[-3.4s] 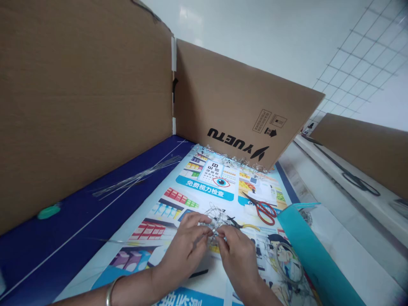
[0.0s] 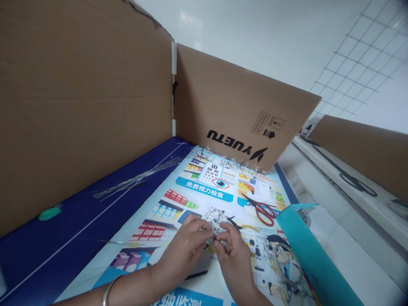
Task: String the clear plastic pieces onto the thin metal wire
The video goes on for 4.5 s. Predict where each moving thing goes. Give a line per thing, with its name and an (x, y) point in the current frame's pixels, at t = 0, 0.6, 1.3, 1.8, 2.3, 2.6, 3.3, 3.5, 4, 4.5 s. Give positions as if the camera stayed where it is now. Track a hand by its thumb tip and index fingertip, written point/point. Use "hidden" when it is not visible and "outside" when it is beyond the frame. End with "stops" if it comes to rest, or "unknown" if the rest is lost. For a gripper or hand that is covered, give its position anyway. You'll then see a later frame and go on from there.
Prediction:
cluster of clear plastic pieces on wire: (215, 224) (215, 225) (214, 224) (214, 224) (213, 233) (213, 241) (204, 253) (205, 256) (207, 261) (210, 261)
left hand: (206, 236)/(218, 239) (210, 234)/(214, 244) (206, 239)/(213, 242) (205, 239)/(212, 242) (203, 237)/(210, 239) (198, 227)/(204, 227) (202, 231)/(203, 234) (207, 233)/(206, 235) (217, 243)/(216, 223) (211, 247)/(216, 222)
right hand: (220, 242)/(221, 226) (219, 243)/(219, 227) (216, 245)/(216, 227) (218, 242)/(217, 228) (219, 241)/(219, 233) (224, 236)/(227, 235) (220, 242)/(220, 242) (218, 245)/(217, 243) (219, 241)/(219, 238) (220, 241)/(225, 233)

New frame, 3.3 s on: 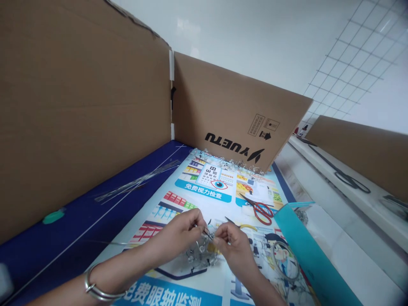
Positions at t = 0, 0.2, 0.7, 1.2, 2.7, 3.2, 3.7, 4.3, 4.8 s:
cluster of clear plastic pieces on wire: (202, 250) (203, 253) (205, 257) (207, 258) (199, 270) (197, 274) (198, 271) (203, 262) (204, 262)
left hand: (200, 229)/(201, 232) (205, 231)/(204, 233) (214, 239)/(213, 221) (209, 244)/(213, 221) (209, 251)/(212, 245) (210, 256)/(212, 249) (208, 245)/(209, 235) (205, 238)/(209, 237) (206, 240)/(207, 240)
right hand: (218, 240)/(217, 239) (216, 242)/(214, 241) (217, 239)/(217, 236) (217, 238)/(222, 231) (219, 246)/(213, 250) (219, 250)/(217, 258) (223, 261)/(218, 263) (219, 245)/(216, 248) (215, 241)/(212, 246)

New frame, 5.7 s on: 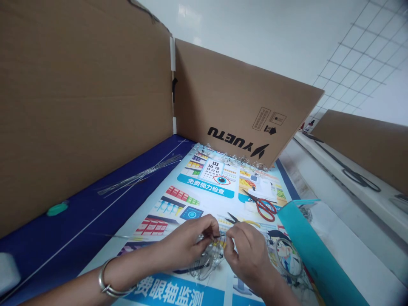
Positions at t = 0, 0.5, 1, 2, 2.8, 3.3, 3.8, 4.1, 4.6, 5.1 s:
cluster of clear plastic pieces on wire: (209, 258) (213, 260) (217, 263) (222, 240) (221, 234) (219, 225) stops
left hand: (206, 239)/(216, 237) (216, 237)/(225, 241) (211, 251)/(224, 242) (217, 247)/(226, 237) (212, 252)/(226, 256) (207, 242)/(221, 243) (208, 251)/(221, 253) (209, 253)/(221, 252) (211, 253)/(223, 253) (212, 254)/(222, 252)
right hand: (232, 237)/(227, 238) (232, 233)/(228, 235) (229, 233)/(225, 237) (232, 263)/(232, 270) (223, 292)/(220, 294) unknown

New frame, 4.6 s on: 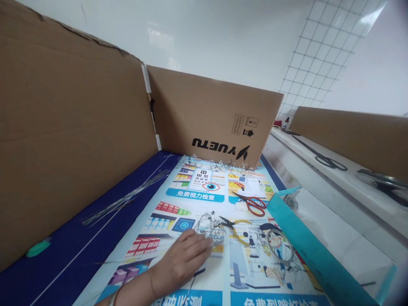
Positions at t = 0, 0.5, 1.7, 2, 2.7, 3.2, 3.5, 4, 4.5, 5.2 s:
cluster of clear plastic pieces on wire: (210, 228) (210, 229) (211, 234) (210, 235) (212, 231) (213, 235) (210, 234) (207, 235) stops
left hand: (202, 254)/(213, 252) (203, 255)/(212, 252) (203, 264)/(213, 255) (202, 239)/(203, 223) (201, 239)/(203, 221) (201, 237)/(203, 225) (197, 227)/(196, 221) (194, 223)/(194, 215) (191, 217)/(191, 212) (193, 222)/(195, 215)
right hand: (227, 239)/(220, 233) (206, 276)/(202, 278) (226, 241)/(225, 237) (229, 240)/(226, 240) (230, 237)/(229, 242) (227, 234)/(233, 237) (230, 232)/(230, 225) (226, 234)/(227, 234) (227, 235)/(227, 229) (220, 248)/(222, 229)

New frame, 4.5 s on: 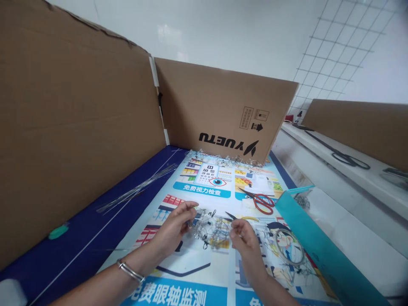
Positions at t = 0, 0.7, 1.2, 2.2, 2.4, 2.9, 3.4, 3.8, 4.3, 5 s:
cluster of clear plastic pieces on wire: (211, 229) (213, 232) (213, 231) (217, 233) (217, 233) (216, 235) (218, 242) (219, 246) (217, 236) (216, 227)
left hand: (197, 211)/(198, 206) (199, 216)/(201, 209) (200, 215)/(203, 210) (206, 233)/(208, 221) (205, 237)/(210, 224) (205, 237)/(209, 224) (204, 247)/(211, 237) (205, 249)/(211, 239) (205, 237)/(207, 224) (201, 225)/(202, 214)
right hand: (233, 232)/(234, 226) (226, 245)/(229, 225) (226, 237)/(230, 231) (230, 236)/(232, 225) (229, 239)/(234, 221) (225, 242)/(229, 224) (238, 235)/(231, 235) (243, 222)/(230, 251) (238, 234)/(231, 232) (232, 238)/(233, 230)

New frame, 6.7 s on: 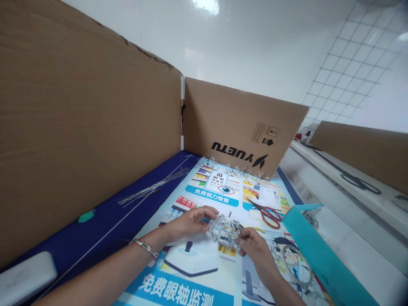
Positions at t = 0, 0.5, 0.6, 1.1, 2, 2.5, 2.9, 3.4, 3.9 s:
left hand: (209, 231)/(215, 220) (211, 238)/(220, 226) (211, 238)/(221, 226) (210, 234)/(220, 227) (209, 236)/(213, 231) (202, 235)/(210, 230) (207, 238)/(214, 230) (203, 235)/(212, 225) (198, 231)/(208, 226)

